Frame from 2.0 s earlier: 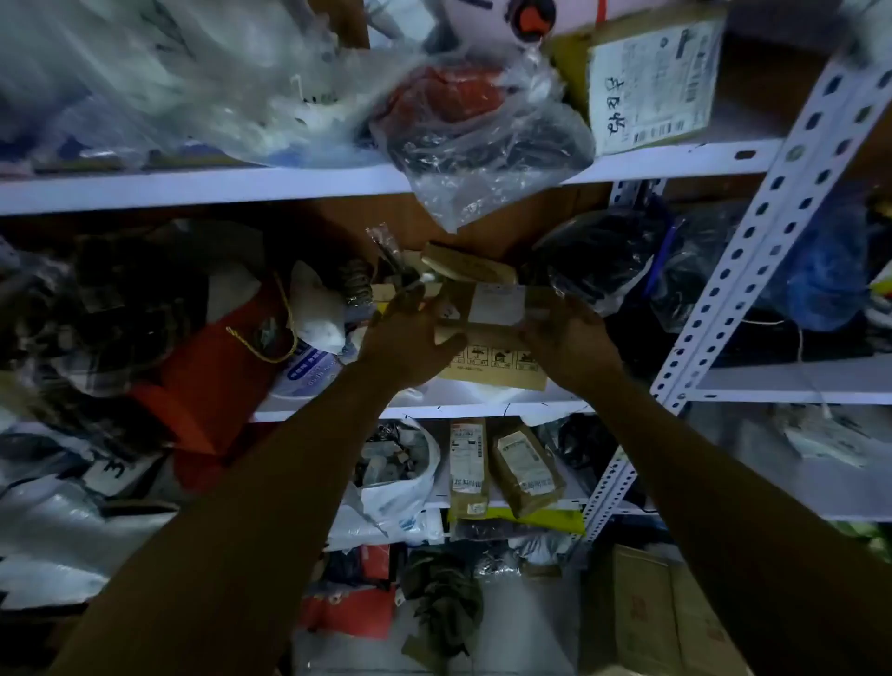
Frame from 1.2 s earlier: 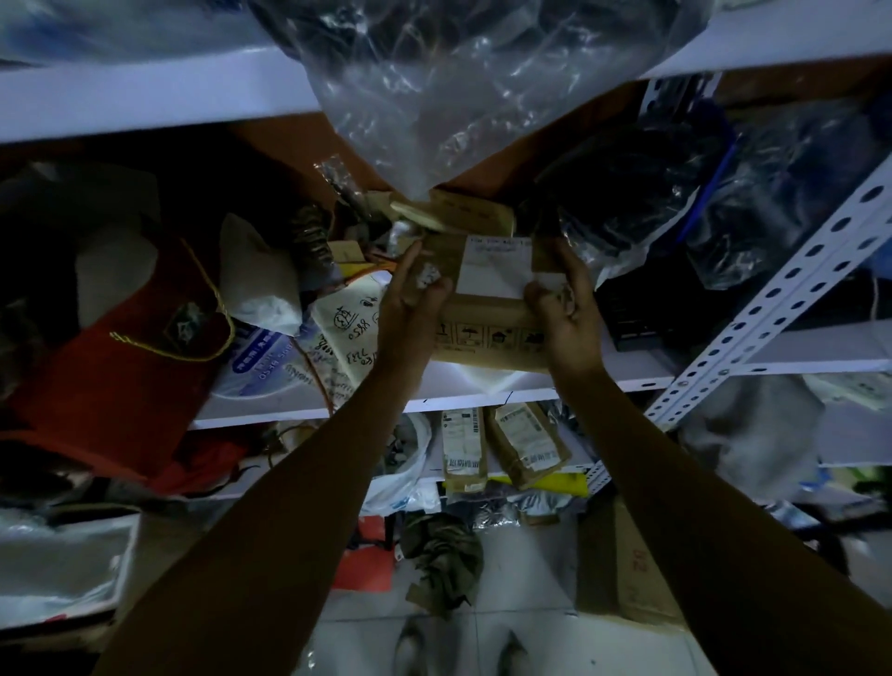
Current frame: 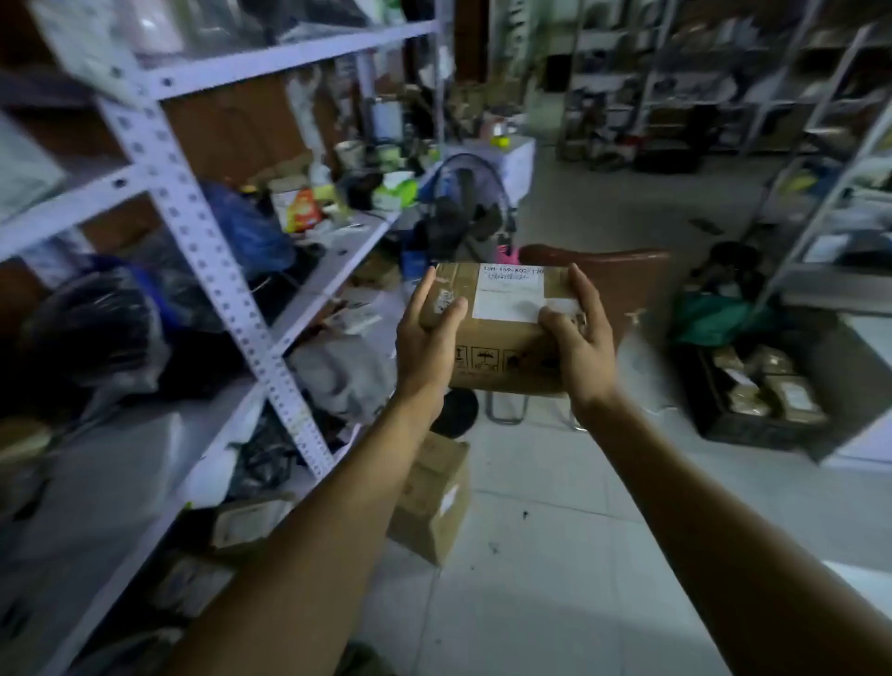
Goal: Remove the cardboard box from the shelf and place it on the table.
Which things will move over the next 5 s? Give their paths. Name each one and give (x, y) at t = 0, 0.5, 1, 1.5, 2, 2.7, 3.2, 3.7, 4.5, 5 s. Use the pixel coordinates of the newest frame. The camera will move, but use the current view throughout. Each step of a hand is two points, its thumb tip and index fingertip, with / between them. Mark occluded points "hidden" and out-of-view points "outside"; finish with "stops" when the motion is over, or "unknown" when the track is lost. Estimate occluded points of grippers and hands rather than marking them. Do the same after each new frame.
wide cardboard box with printed handling symbols: (505, 326) outside outside outside outside outside outside outside outside outside
left hand: (462, 300)/(436, 266) outside outside outside outside outside outside outside outside outside
right hand: (544, 310)/(570, 264) outside outside outside outside outside outside outside outside outside

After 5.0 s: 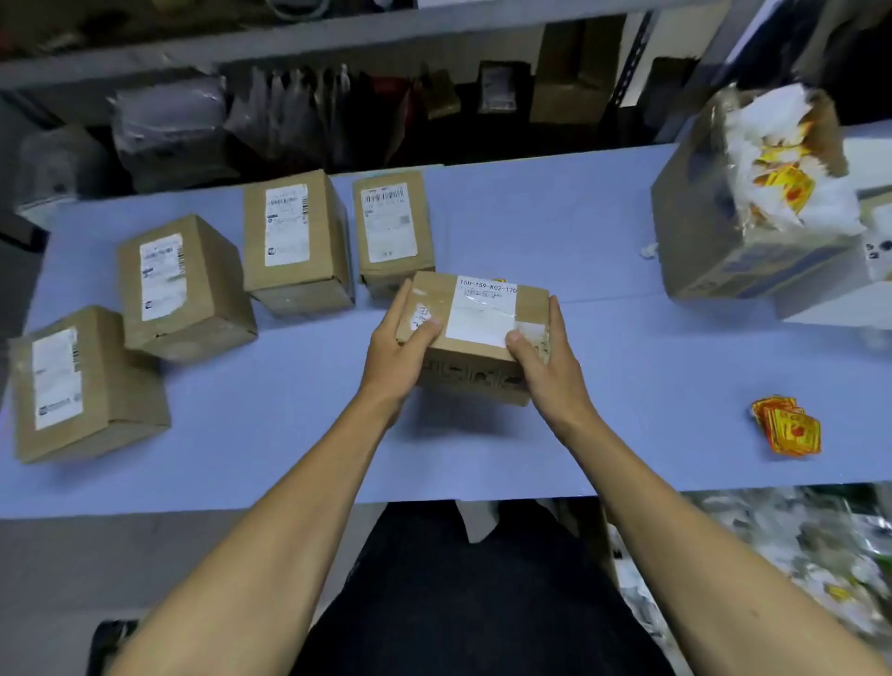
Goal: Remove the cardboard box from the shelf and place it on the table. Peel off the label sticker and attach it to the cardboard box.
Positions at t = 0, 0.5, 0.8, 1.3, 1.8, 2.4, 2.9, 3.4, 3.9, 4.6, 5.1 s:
wide cardboard box with printed handling symbols: (475, 334) (432, 356) (429, 364) (435, 368) stops
yellow and red fragile sticker: (489, 293) (489, 293) (489, 293) (489, 293) (489, 293) (483, 290) (466, 301) (454, 302) (442, 319) (431, 330) (425, 326)
left hand: (437, 319)/(413, 280) (392, 360)/(361, 332) (392, 378)/(360, 347) (457, 351)/(441, 307) (455, 347)/(440, 307) (457, 347)/(442, 307) (454, 284)/(470, 300) (442, 291)/(446, 300) (452, 307)/(453, 307) (446, 315)/(446, 316) (444, 312)/(442, 313)
right hand: (511, 334)/(550, 292) (457, 354)/(483, 304) (455, 364)/(482, 313) (512, 316)/(504, 295) (505, 304)/(498, 300) (495, 301)/(492, 298) (480, 307)/(470, 294) (468, 300)/(462, 304) (458, 299)/(454, 307) (452, 307)/(446, 322) (450, 306)/(440, 321)

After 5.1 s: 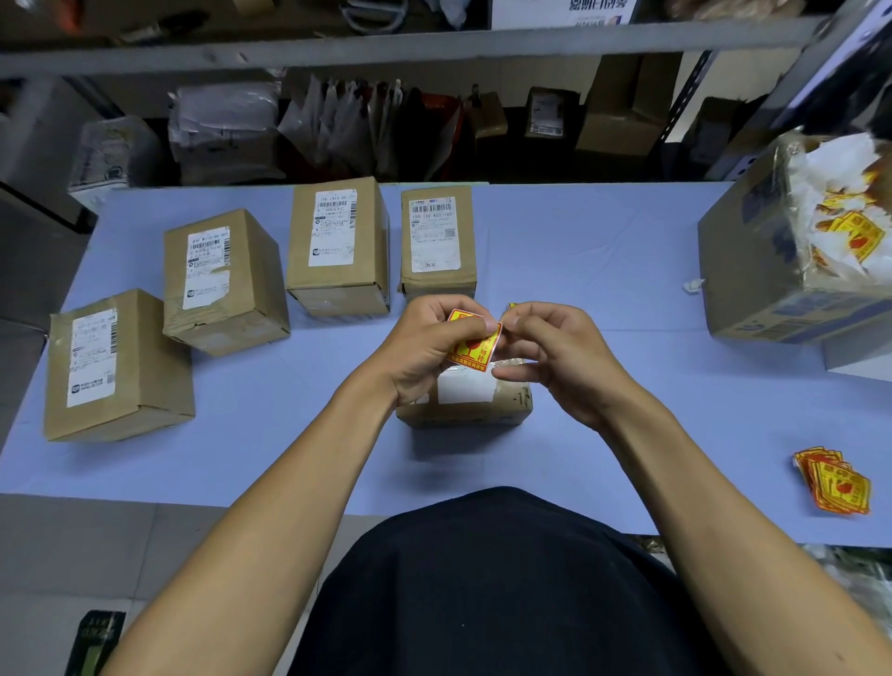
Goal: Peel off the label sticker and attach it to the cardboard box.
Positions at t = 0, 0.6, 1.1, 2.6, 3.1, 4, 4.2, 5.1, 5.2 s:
yellow and red fragile sticker: (474, 340) (475, 340) (499, 301) hidden (499, 310) (520, 334) (511, 334) (514, 381) (513, 389)
left hand: (498, 328)/(497, 329) (494, 326)/(495, 318) (502, 311)/(507, 311) (497, 311)/(505, 319) (470, 310)/(484, 312) (488, 339)/(502, 341) (499, 339)/(507, 337) (498, 369)/(499, 379) (497, 376)/(499, 389)
right hand: (503, 322)/(496, 337) (496, 319)/(492, 333) (513, 303)/(505, 316) (507, 310)/(507, 323) (580, 328)/(574, 340) (521, 340)/(526, 332) (509, 349)/(512, 342) (530, 370)/(533, 380) (530, 378)/(532, 389)

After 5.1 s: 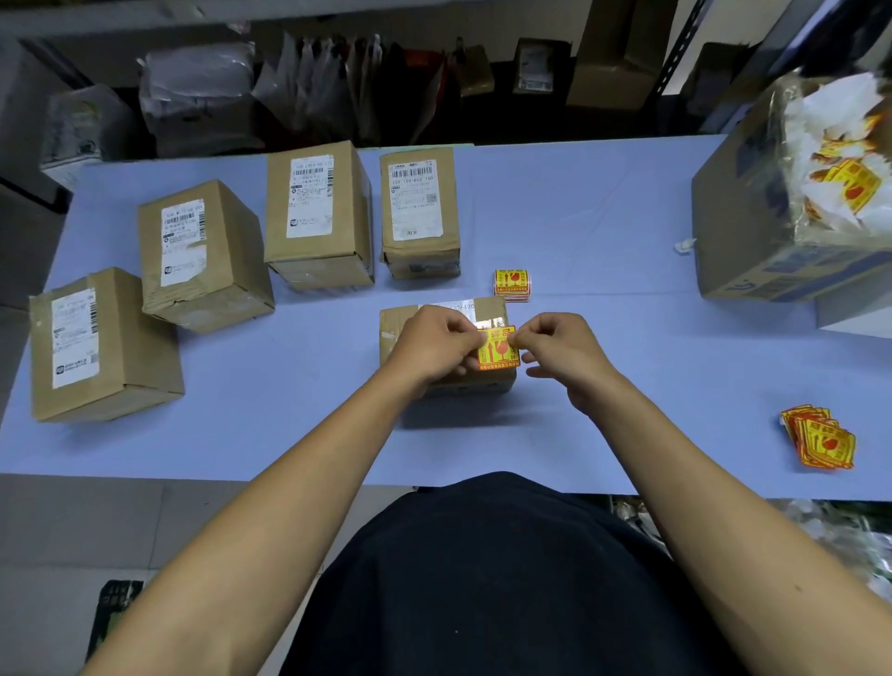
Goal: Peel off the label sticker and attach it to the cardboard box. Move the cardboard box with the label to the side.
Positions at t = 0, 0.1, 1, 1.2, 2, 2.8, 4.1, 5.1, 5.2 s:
wide cardboard box with printed handling symbols: (445, 346) (445, 346) (445, 346) (445, 346) (441, 340) (557, 209) (528, 184) (536, 186) (536, 186)
yellow and red fragile sticker: (496, 348) (496, 357) (495, 357) (493, 359) (489, 360) (608, 222) (568, 191) stops
left hand: (479, 336)/(480, 347) (479, 344)/(481, 356) (473, 336)/(446, 335) (459, 343)/(439, 303) (412, 325)/(406, 317) (521, 188)/(513, 198) (501, 152)/(480, 161) (401, 238)/(392, 194) (408, 249)/(401, 199)
right hand: (512, 336)/(515, 346) (512, 345)/(515, 355) (507, 343)/(515, 347) (492, 318)/(507, 315) (477, 314)/(490, 302) (598, 180)/(586, 193) (564, 150)/(567, 164) (431, 238)/(427, 197) (434, 249)/(426, 207)

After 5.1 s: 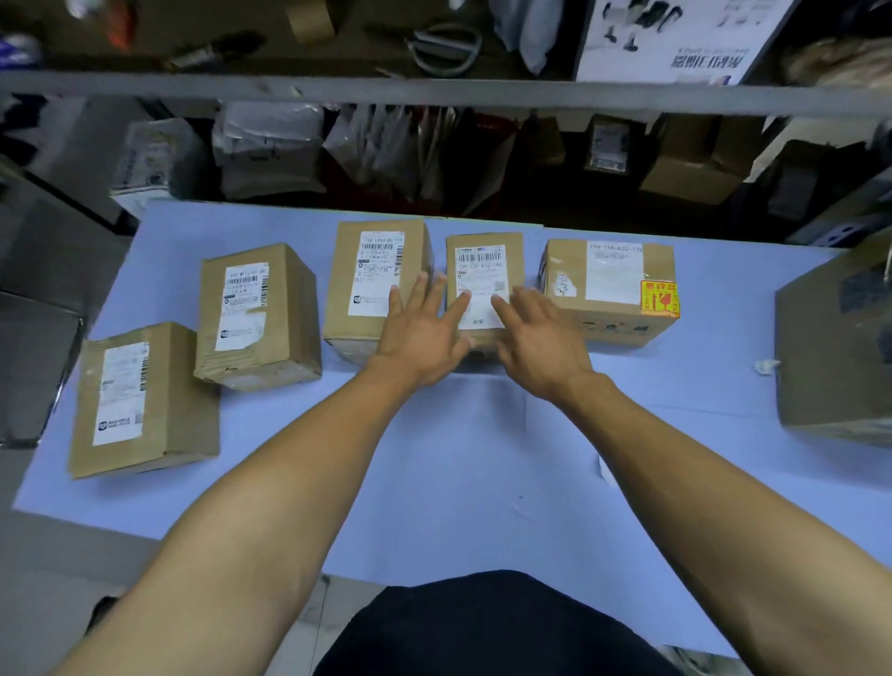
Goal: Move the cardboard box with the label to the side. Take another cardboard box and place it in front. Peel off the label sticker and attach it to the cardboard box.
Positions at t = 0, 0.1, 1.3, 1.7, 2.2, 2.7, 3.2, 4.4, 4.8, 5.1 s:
narrow cardboard box with shipping label: (484, 290) (484, 290) (486, 310) (486, 315) (483, 350) (495, 462) stops
yellow and red fragile sticker: (574, 382) (574, 382) (574, 382) (574, 382) (574, 382) (574, 382) (574, 382) (563, 386) (567, 390) (554, 423)
left hand: (469, 335)/(463, 285) (473, 344)/(471, 290) (478, 289)/(439, 285) (476, 285)/(448, 266) (479, 337)/(441, 298) (489, 454)/(457, 407) (520, 453)/(507, 391) (522, 448)/(506, 392) (524, 448)/(506, 390) (533, 422)/(524, 397)
right hand: (502, 341)/(501, 296) (502, 351)/(498, 303) (494, 303)/(525, 278) (499, 290)/(526, 267) (492, 339)/(515, 302) (499, 462)/(522, 415) (579, 428)/(594, 391) (577, 404)/(577, 399) (589, 399)/(585, 395) (575, 424)/(561, 426)

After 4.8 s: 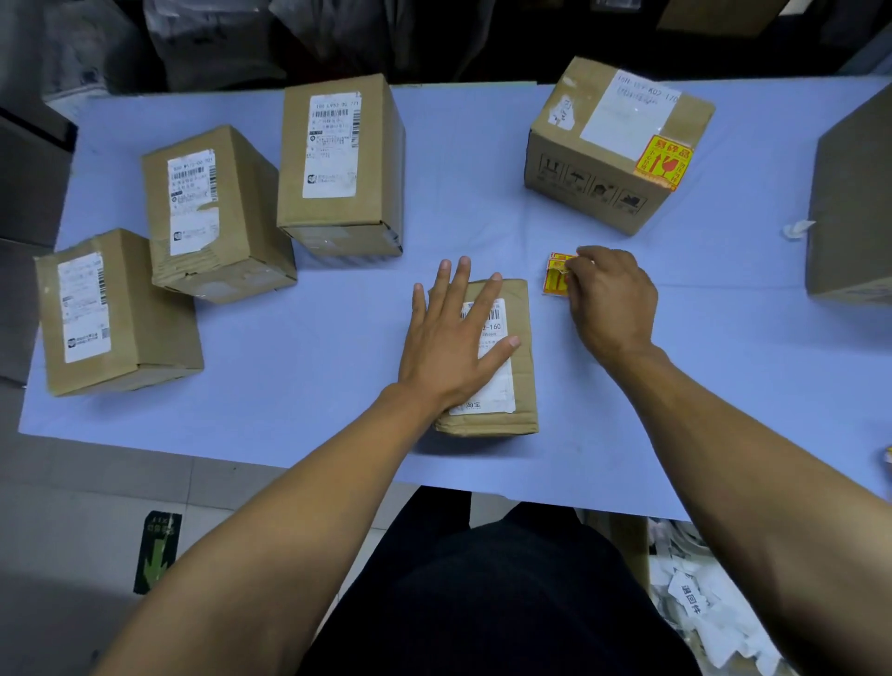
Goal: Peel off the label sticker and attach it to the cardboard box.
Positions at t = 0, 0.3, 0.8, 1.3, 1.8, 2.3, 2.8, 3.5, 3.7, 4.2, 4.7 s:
yellow and red fragile sticker: (562, 272) (544, 302) (507, 302) (493, 315) (503, 287) (534, 318) (538, 313) (514, 289) (507, 282) (634, 248) (605, 262)
white sticker backing paper: hidden hidden hidden hidden hidden hidden hidden hidden hidden (533, 306) (572, 362)
left hand: (511, 333)/(491, 272) (518, 300)/(509, 275) (500, 288)/(516, 307) (507, 315)/(515, 311) (491, 299)/(486, 294) (479, 306)/(492, 328) (498, 339)/(502, 354) (494, 300)/(497, 323) (496, 297)/(500, 314) (509, 328)/(514, 345) (586, 331)/(569, 346)
right hand: (586, 278)/(581, 275) (566, 299)/(550, 300) (534, 317)/(525, 318) (523, 309)/(519, 326) (542, 290)/(541, 308) (541, 294)/(532, 307) (539, 283)/(521, 288) (514, 294)/(493, 288) (524, 282)/(506, 293) (692, 266)/(673, 271) (663, 275)/(645, 280)

